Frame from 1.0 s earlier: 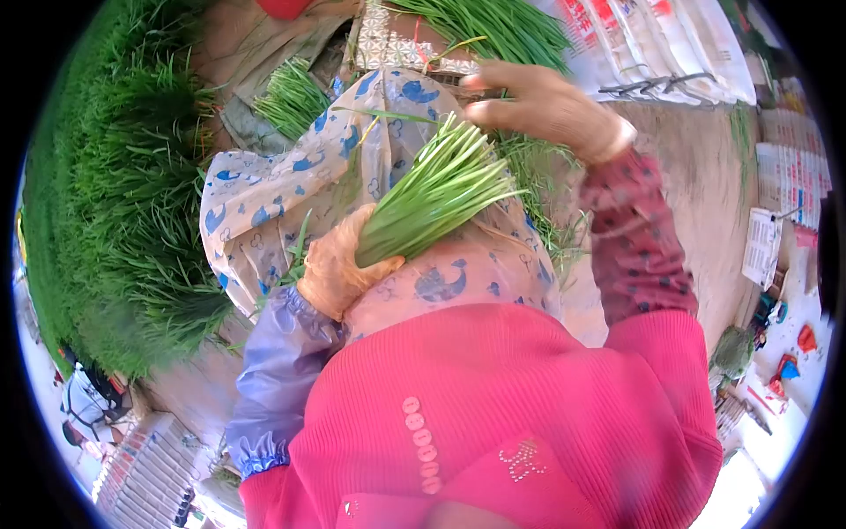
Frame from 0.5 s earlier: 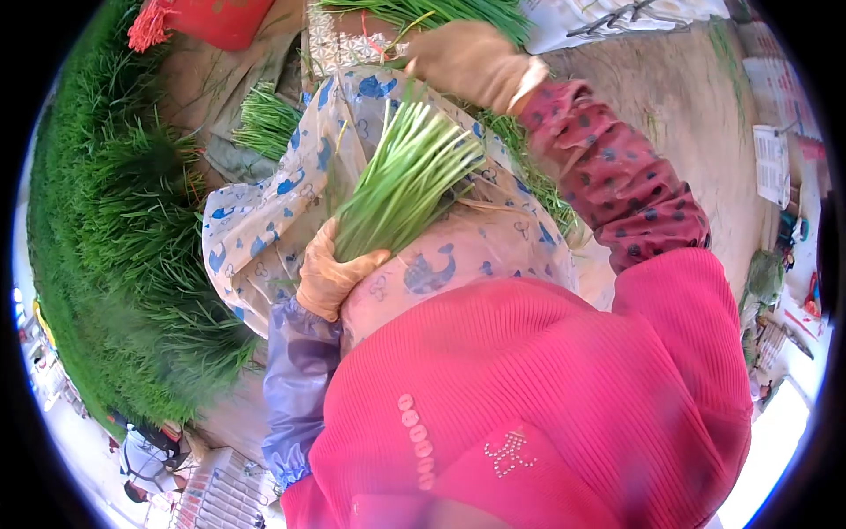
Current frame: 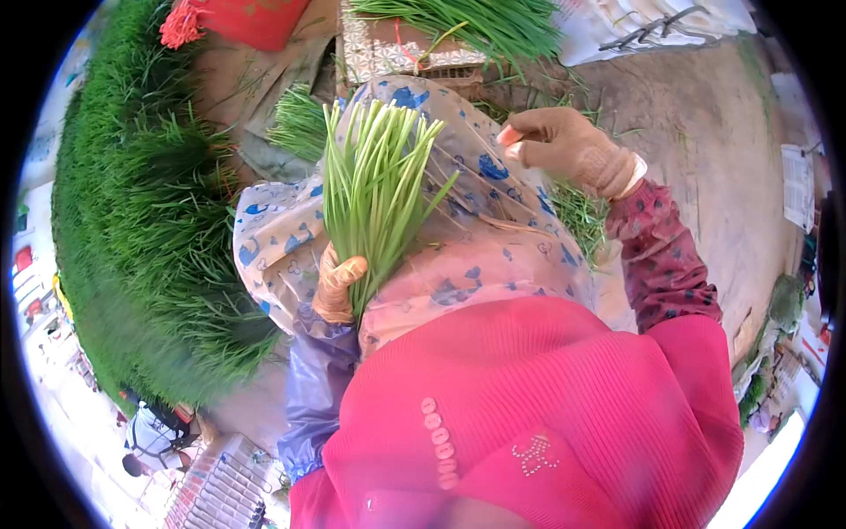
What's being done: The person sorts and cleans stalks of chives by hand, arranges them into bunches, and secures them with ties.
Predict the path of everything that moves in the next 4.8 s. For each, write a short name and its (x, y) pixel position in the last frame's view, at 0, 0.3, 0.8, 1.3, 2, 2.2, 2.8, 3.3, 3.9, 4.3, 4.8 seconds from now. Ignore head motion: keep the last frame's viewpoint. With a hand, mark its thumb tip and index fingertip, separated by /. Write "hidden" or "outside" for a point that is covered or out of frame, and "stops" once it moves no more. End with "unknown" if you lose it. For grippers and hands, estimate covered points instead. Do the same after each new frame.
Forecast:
bunch of green chives: (374, 205) (360, 207) (347, 213) (356, 222) (355, 222) (361, 213) (367, 213) (345, 241) (351, 226) (673, 41) (649, 47)
left hand: (362, 265)/(372, 222) (348, 267)/(361, 223) (325, 271)/(358, 231) (356, 254)/(387, 238) (336, 248)/(323, 189) (354, 229)/(354, 195) (355, 218)/(349, 195) (305, 151)/(297, 146) (119, 156)/(118, 152) (211, 175)/(206, 166) (350, 118)/(360, 94)
right hand: (522, 156)/(511, 136) (444, 195)/(438, 193) (416, 174)/(386, 116) (349, 163)/(302, 104) (353, 115)/(334, 115) (353, 121)/(321, 111) (348, 133)/(336, 140) (331, 176)/(316, 151) (401, 79)/(391, 64) unknown

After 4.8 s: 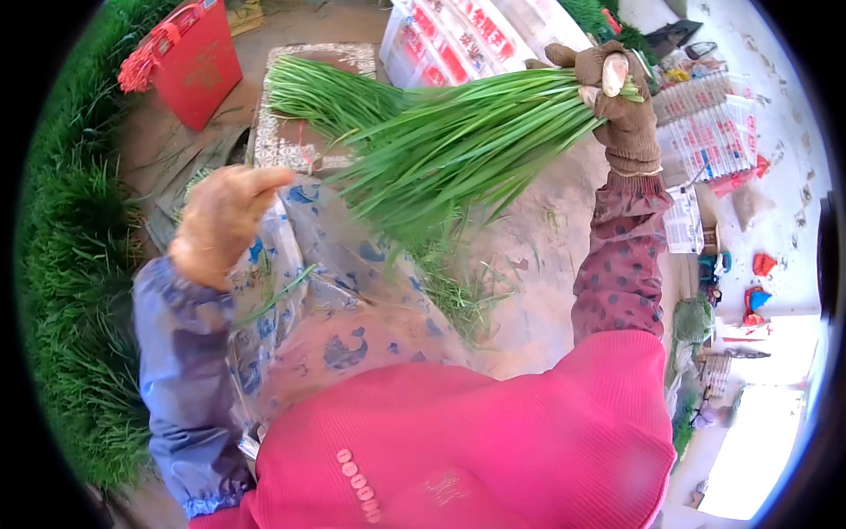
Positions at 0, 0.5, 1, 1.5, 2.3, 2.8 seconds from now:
bunch of green chives: (476, 139) (450, 139) (419, 136) (405, 142) (384, 144) (416, 158)
left hand: (274, 194)/(283, 178) (426, 185)/(409, 131) (400, 183)/(393, 135) (392, 184)/(387, 165) (457, 233)/(445, 223) (462, 260)/(465, 251)
right hand: (587, 94)/(583, 64) (534, 92)/(530, 51) (492, 86)/(493, 63) (463, 94)/(459, 75) (432, 121)/(434, 102) (472, 120)/(477, 103)

